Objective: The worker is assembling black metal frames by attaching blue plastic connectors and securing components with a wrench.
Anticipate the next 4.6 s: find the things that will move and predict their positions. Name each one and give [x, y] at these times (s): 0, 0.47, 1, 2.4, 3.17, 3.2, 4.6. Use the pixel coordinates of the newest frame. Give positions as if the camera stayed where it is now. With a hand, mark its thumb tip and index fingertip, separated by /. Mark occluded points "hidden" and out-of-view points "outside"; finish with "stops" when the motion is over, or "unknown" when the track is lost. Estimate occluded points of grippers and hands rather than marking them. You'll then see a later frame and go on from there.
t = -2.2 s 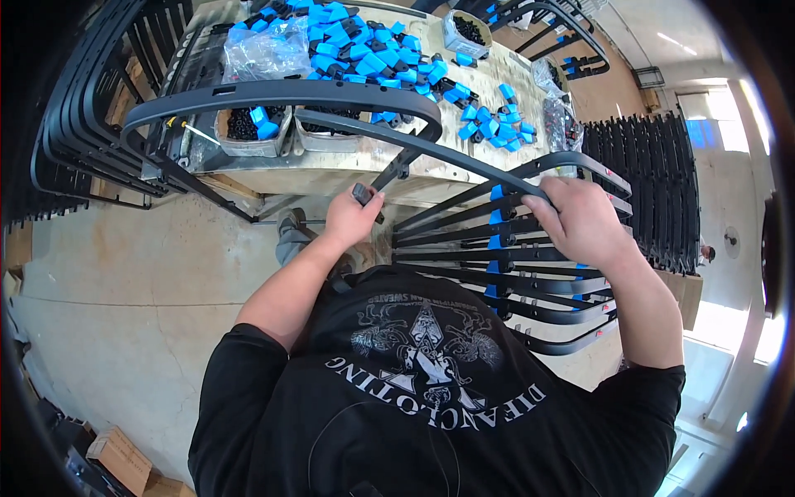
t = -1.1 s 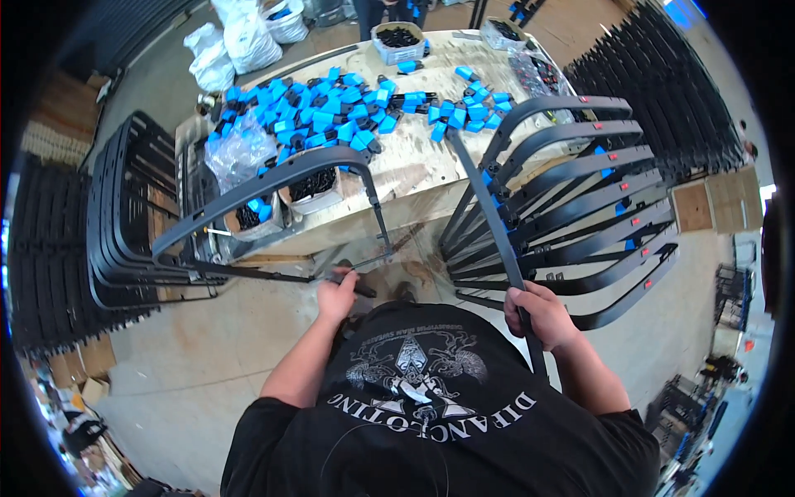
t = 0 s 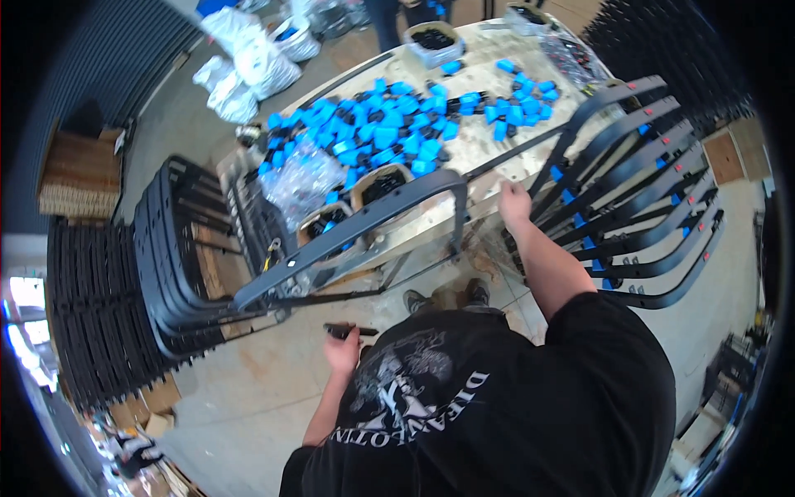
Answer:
short black metal bracket: [350, 331] [320, 292] [316, 268] hidden hidden hidden hidden
blue plastic connector: [329, 227] [329, 227] [329, 227] hidden [338, 227] [341, 227] [479, 245]
left hand: [355, 325]/[351, 323] [323, 279]/[323, 285] [321, 264]/[310, 260] [440, 277]/[439, 262] [356, 232]/[346, 226] [352, 231]/[343, 227] [476, 244]/[474, 239]
right hand: [505, 185]/[507, 192] [507, 282]/[516, 286] [515, 298]/[519, 305] [442, 229]/[421, 249] [474, 237]/[478, 250] [479, 239]/[483, 252] [485, 207]/[486, 221]

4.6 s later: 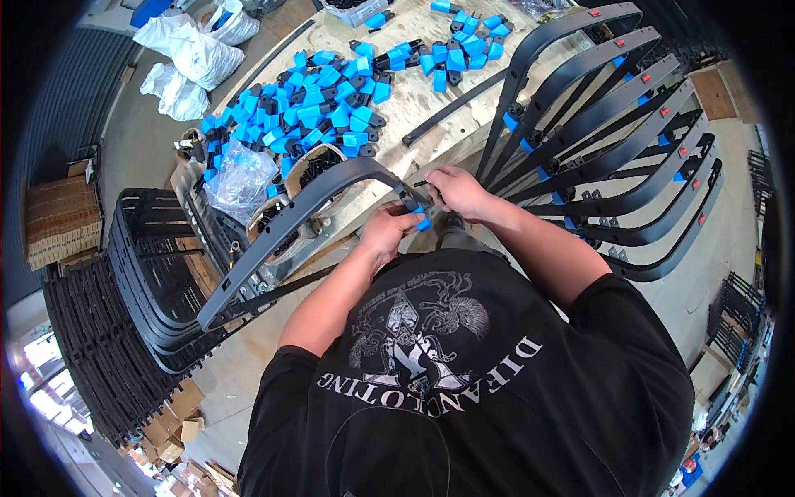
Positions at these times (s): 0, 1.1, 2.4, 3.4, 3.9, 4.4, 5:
blue plastic connector: [421, 220] [410, 200] [401, 194] [401, 192] [401, 192] [408, 199] [408, 193]
left hand: [421, 215]/[421, 208] [406, 212]/[403, 208] [389, 193]/[395, 198] [390, 194]/[393, 203] [397, 193]/[404, 202] [337, 199]/[329, 200] [287, 228]/[287, 226]
right hand: [426, 174]/[429, 189] [418, 167]/[413, 196] [410, 194]/[418, 190] [408, 194]/[418, 187] [409, 195]/[418, 185] [420, 191]/[427, 183] [427, 240]/[430, 242]

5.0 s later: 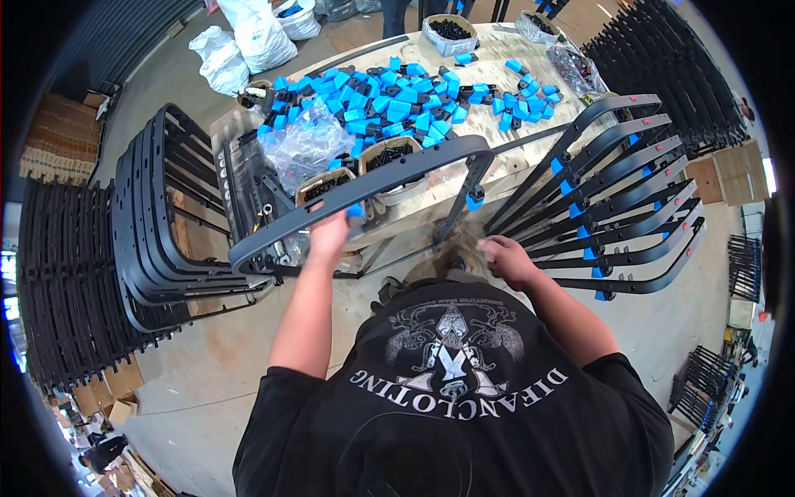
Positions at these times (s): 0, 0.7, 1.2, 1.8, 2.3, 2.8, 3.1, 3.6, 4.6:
blue plastic connector: [355, 211] [463, 270] [428, 274] [302, 309] [290, 295] [286, 291] hidden hidden [288, 287]
left hand: [346, 202]/[343, 203] [453, 293]/[448, 276] [393, 300]/[387, 292] [274, 298]/[280, 299] [275, 286]/[282, 289] [278, 294]/[276, 289] [287, 309]/[287, 298] [287, 307]/[286, 300] [280, 288]/[279, 292]
right hand: [480, 242]/[478, 248] [452, 245]/[429, 268] [417, 253]/[416, 263] [299, 314]/[310, 303] [291, 303]/[295, 289] [302, 287]/[307, 282] [295, 272]/[284, 289] [292, 301]/[290, 304] [292, 277]/[299, 283]

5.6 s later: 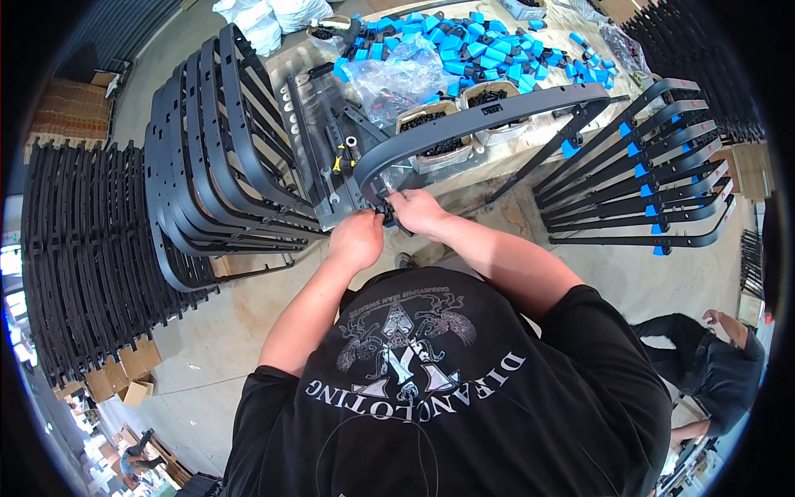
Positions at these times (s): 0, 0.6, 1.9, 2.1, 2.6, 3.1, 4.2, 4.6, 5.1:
silver ratchet wrench: [355, 155] [355, 155] [355, 155] [355, 155] [341, 148] [327, 141] [422, 259] [429, 260] [454, 207]
yellow and black T-handle hex key: [339, 159] [339, 159] [339, 159] [339, 159] [329, 148] [315, 132] [427, 258] [416, 279] [359, 241]
thin open-end wrench: hidden hidden hidden hidden hidden hidden [385, 275] [396, 265] [347, 250]
right hand: [389, 194]/[394, 212] [394, 195]/[397, 222] [486, 230]/[486, 236] [512, 251]/[511, 258] [529, 283]/[534, 286] [527, 276]/[533, 278] [446, 277]/[431, 259] [452, 280]/[440, 262] [450, 234]/[449, 216]

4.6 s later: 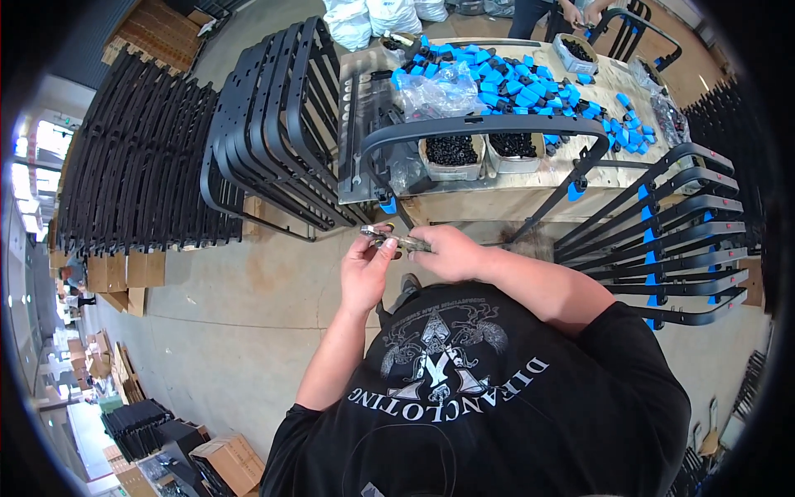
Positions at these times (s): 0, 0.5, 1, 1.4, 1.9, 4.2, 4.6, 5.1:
silver ratchet wrench: [405, 242] [430, 204] [441, 235] [438, 244] [400, 215] [391, 226] [398, 210] [397, 223]
yellow and black T-handle hex key: [376, 239] [352, 206] [358, 199] [357, 198] [364, 196] [357, 196] stops
thin open-end wrench: [371, 231] [345, 216] [369, 246] [366, 245] [359, 249] [351, 256] stops
left hand: [388, 243]/[387, 229] [352, 215]/[343, 198] [370, 198]/[365, 195] [371, 197]/[371, 192] [372, 195]/[372, 197] stops
right hand: [415, 260]/[412, 246] [426, 223]/[432, 209] [438, 248]/[441, 251] [435, 252]/[438, 257] [406, 223]/[412, 215] [390, 223]/[396, 231] [389, 228]/[400, 234] [395, 224]/[402, 231]

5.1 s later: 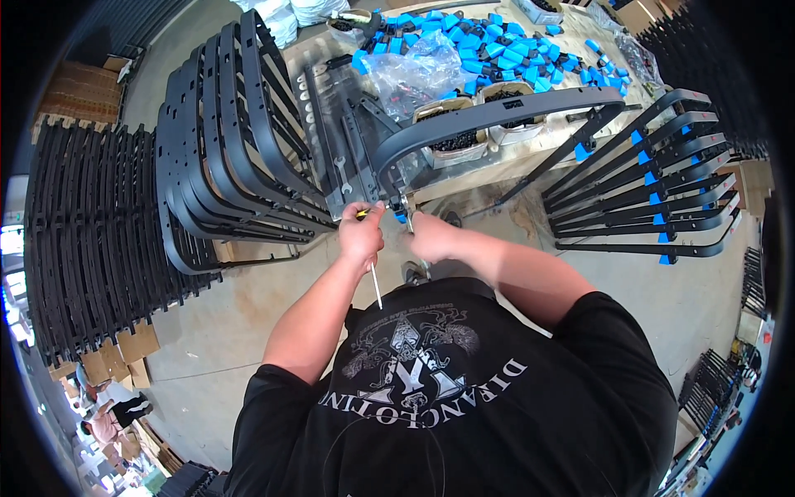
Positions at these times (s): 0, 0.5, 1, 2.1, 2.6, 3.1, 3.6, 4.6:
silver ratchet wrench: [416, 230] [417, 220] [421, 239] [414, 224] [507, 238] [544, 235] [579, 189] [560, 167]
yellow and black T-handle hex key: [365, 212] [369, 212] [368, 212] [361, 214] [363, 210] [338, 213] [573, 172] [611, 153]
thin open-end wrench: [375, 280] [382, 275] [382, 276] [378, 257] [380, 272] [475, 237] [571, 200] [558, 199]
left hand: [381, 201]/[373, 208] [382, 206]/[375, 212] [381, 205]/[373, 211] [391, 235]/[383, 239] [370, 214]/[369, 237] [341, 220]/[345, 226] [569, 193]/[564, 182] [570, 161]/[554, 150]
right hand: [410, 229]/[417, 234] [413, 232]/[424, 231] [404, 237]/[419, 241] [420, 241]/[426, 226] [497, 250]/[499, 248] [534, 244]/[534, 246] [584, 194]/[567, 193] [612, 153]/[608, 153]

